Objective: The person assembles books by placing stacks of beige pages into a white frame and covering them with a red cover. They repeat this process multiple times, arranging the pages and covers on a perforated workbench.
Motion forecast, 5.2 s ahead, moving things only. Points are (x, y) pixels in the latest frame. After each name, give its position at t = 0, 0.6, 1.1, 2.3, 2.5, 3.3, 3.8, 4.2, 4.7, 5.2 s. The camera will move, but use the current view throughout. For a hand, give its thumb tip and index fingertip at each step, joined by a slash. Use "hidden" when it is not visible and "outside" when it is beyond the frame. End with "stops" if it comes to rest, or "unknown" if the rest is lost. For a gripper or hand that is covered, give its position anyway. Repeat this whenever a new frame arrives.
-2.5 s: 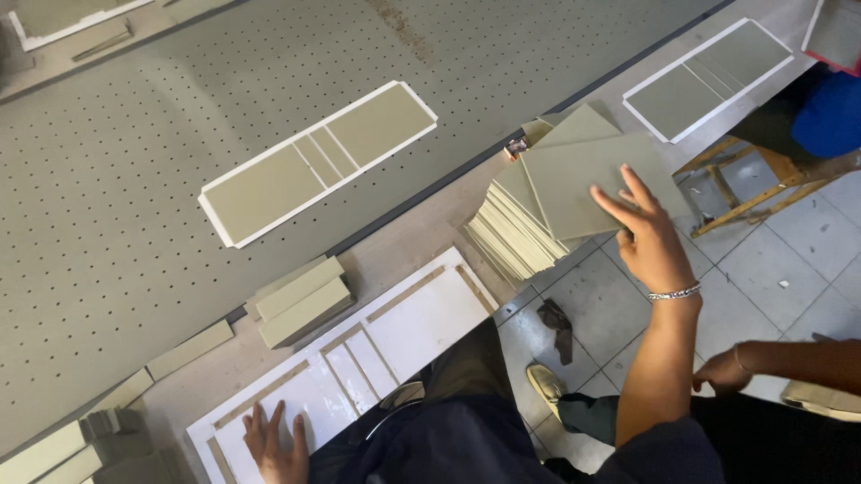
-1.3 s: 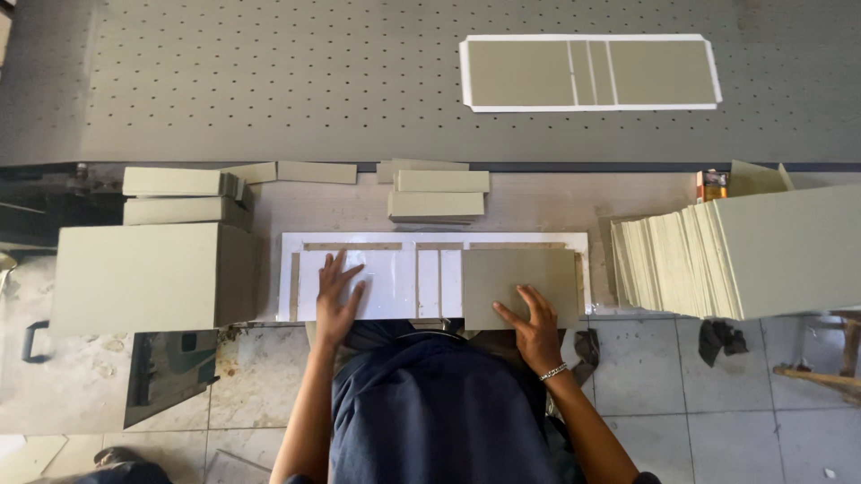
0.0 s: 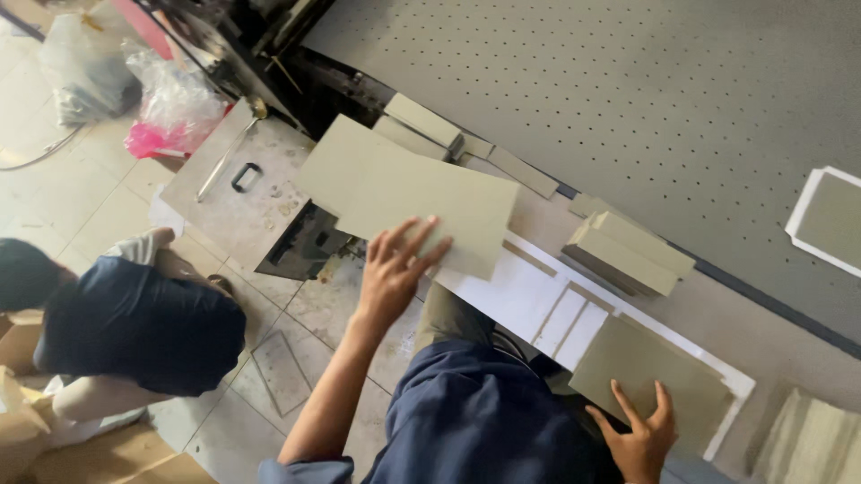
beige cardboard panel: (428, 211) (491, 285) (499, 281) stops
narrow cardboard strip: hidden hidden (620, 258) (575, 243) (566, 288) (561, 320) stops
narrow cardboard strip: (646, 243) (646, 243) (646, 243) (641, 240) (650, 259) (583, 334) stops
left hand: (404, 251)/(444, 238) (468, 324)/(500, 322) (493, 330)/(505, 318) (565, 276)/(559, 240) (559, 317)/(562, 273) (553, 332)/(560, 312) (559, 336)/(563, 312) (556, 330)/(573, 304) (556, 317)/(573, 302) (532, 290)/(541, 271)
right hand: (592, 407)/(615, 384) (589, 405)/(611, 380) (605, 388)/(617, 382) (635, 279)/(647, 259) (641, 288)/(665, 272) (560, 349)/(586, 334) (568, 342)/(584, 332) (577, 335)/(603, 308) (584, 327)/(601, 307) (609, 335)/(675, 329)

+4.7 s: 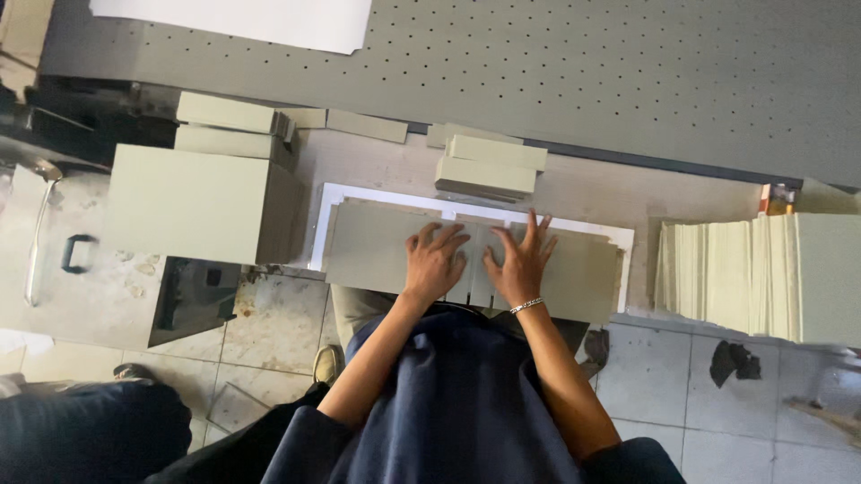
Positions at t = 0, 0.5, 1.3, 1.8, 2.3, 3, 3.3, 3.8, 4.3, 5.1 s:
red cover sheet with white back: (231, 17) (231, 17) (231, 17) (231, 17) outside (670, 148) (554, 255) (511, 279) (504, 271) (479, 272)
left hand: (459, 258)/(468, 237) (425, 245)/(424, 223) (428, 241)/(411, 208) (434, 249)/(410, 207) (412, 207)/(392, 175) (319, 143)/(321, 121) (295, 194)/(270, 176) (323, 234)/(332, 225) (326, 226)/(334, 213) (336, 233)/(346, 213)
right hand: (486, 255)/(493, 231) (508, 253)/(557, 223) (551, 168)/(576, 135) (471, 104)/(468, 59) (474, 80)/(456, 75) outside (701, 221)/(706, 203) (624, 280)/(624, 265) (619, 274)/(622, 261) (618, 275)/(625, 262)

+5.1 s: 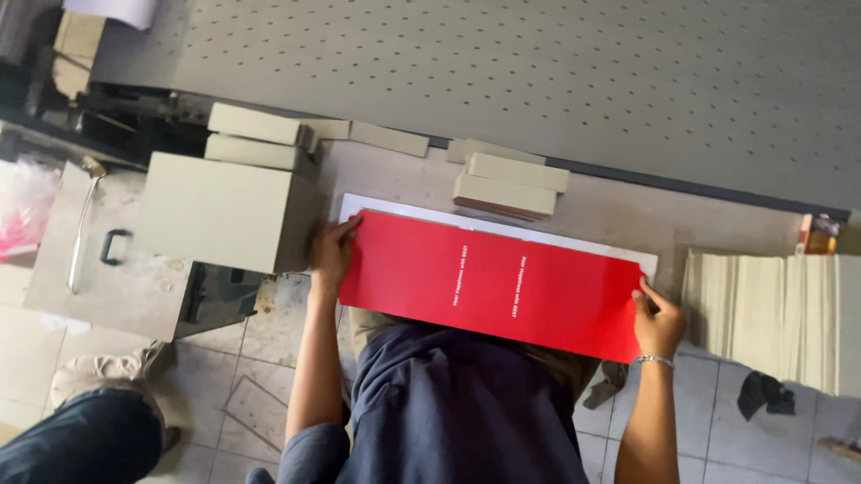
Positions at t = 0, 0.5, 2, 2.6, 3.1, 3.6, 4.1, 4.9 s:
beige cardboard panel: hidden hidden hidden hidden hidden hidden (636, 111) (757, 99)
beige cardboard panel: hidden hidden hidden hidden hidden hidden (401, 63) (617, 88)
narrow cardboard strip: hidden hidden hidden hidden hidden hidden (506, 82) (691, 100)
narrow cardboard strip: hidden hidden hidden hidden hidden hidden (534, 90) (696, 91)
red cover sheet with white back: (488, 282) (491, 280) (484, 276) (489, 277) (489, 277) (496, 238) (518, 88) (686, 93)
left hand: (351, 235)/(361, 216) (355, 229)/(364, 213) (395, 240)/(386, 212) (429, 278)/(419, 245) (465, 314)/(486, 309) (346, 221)/(349, 214) (347, 26)/(322, 19) (408, 258)/(408, 241)
right hand: (636, 292)/(644, 280) (638, 292)/(647, 279) (424, 267)/(430, 237) (539, 297)/(561, 259) (501, 317)/(485, 292) (664, 278)/(676, 272) (705, 95)/(725, 99) (578, 289)/(569, 284)

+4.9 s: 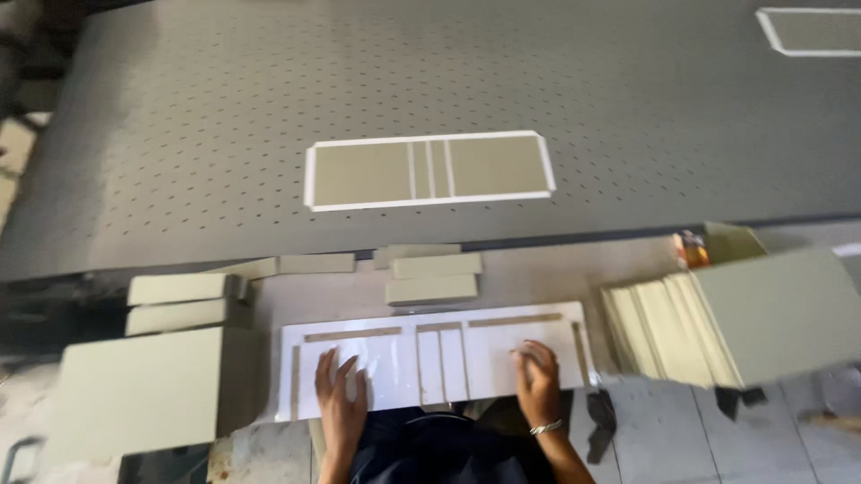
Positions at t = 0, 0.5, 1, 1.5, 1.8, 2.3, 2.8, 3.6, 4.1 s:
beige cardboard panel: (780, 312) (780, 312) (785, 329) (575, 366) (527, 367) (520, 361) stops
beige cardboard panel: (134, 395) (134, 395) (134, 395) (134, 395) (134, 395) (134, 395) (134, 395) (188, 401) (342, 392)
left hand: (360, 373)/(356, 356) (365, 379)/(355, 366) (369, 377)/(356, 364) (369, 382)/(363, 367) (370, 381)/(363, 366) (369, 380)/(361, 363) (184, 458)/(151, 405) (194, 437)/(216, 402) (358, 430)/(377, 410)
right hand: (522, 355)/(514, 351) (596, 397)/(601, 389) (766, 395)/(787, 352) (582, 403)/(547, 399) (515, 401)/(493, 397) (510, 395)/(487, 389) (506, 411)/(486, 385) (503, 412)/(488, 386) (499, 409)/(483, 387)

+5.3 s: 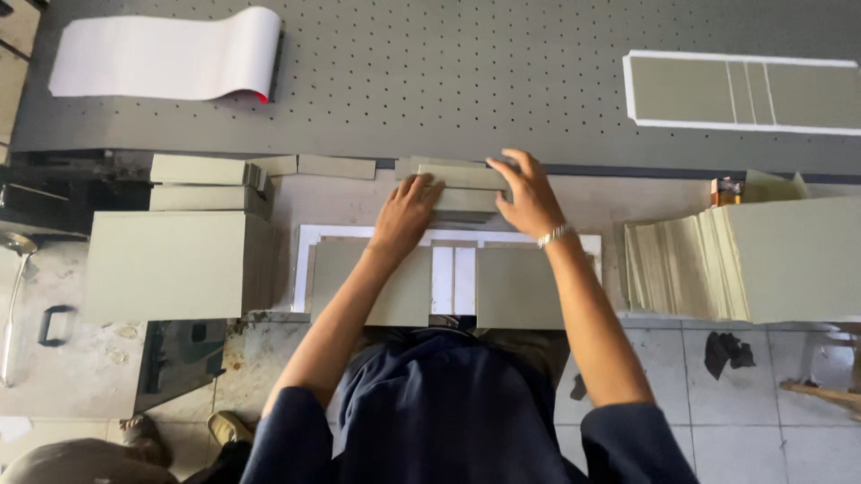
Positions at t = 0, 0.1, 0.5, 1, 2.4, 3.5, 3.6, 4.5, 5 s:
narrow cardboard strip: (457, 200) (457, 201) (453, 202) (412, 226) (438, 280) (440, 289) stops
narrow cardboard strip: (463, 176) (463, 179) (466, 180) (534, 198) (460, 282) stops
red cover sheet with white back: (167, 58) (167, 58) (167, 58) (167, 58) (167, 58) (167, 58) (167, 58) (478, 44) (499, 3)
left hand: (430, 221)/(442, 188) (422, 215)/(438, 191) (418, 218)/(442, 177) (410, 271)/(411, 230) (446, 297)/(445, 259) (440, 283)/(450, 256) (443, 280)/(448, 254) (371, 181)/(366, 165) (371, 169)/(359, 155)
right hand: (503, 197)/(492, 167) (503, 197)/(486, 167) (506, 197)/(494, 172) (520, 249)/(546, 210) (466, 296)/(462, 253) (549, 182)/(567, 164) (539, 151)/(556, 131) outside unknown

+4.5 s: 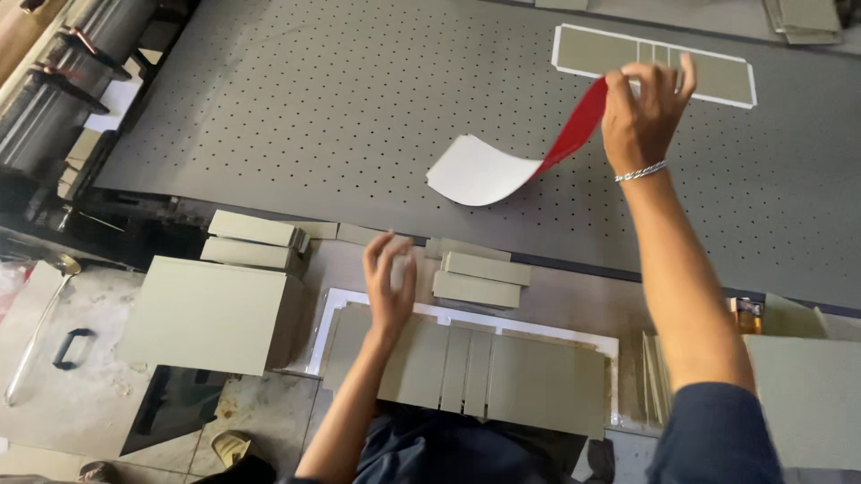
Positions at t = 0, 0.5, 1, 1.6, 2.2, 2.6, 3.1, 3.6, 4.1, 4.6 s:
red cover sheet with white back: (527, 168) (543, 121) (476, 230) (446, 373) (448, 366) (450, 370) (467, 368) stops
left hand: (410, 258)/(409, 244) (409, 244)/(400, 231) (231, 244)/(229, 243) (290, 349)/(322, 317) (304, 339)/(334, 305) (308, 339)/(334, 309) (334, 330)/(341, 313) (327, 337)/(347, 311) (329, 336)/(348, 311) (356, 325)/(349, 307)

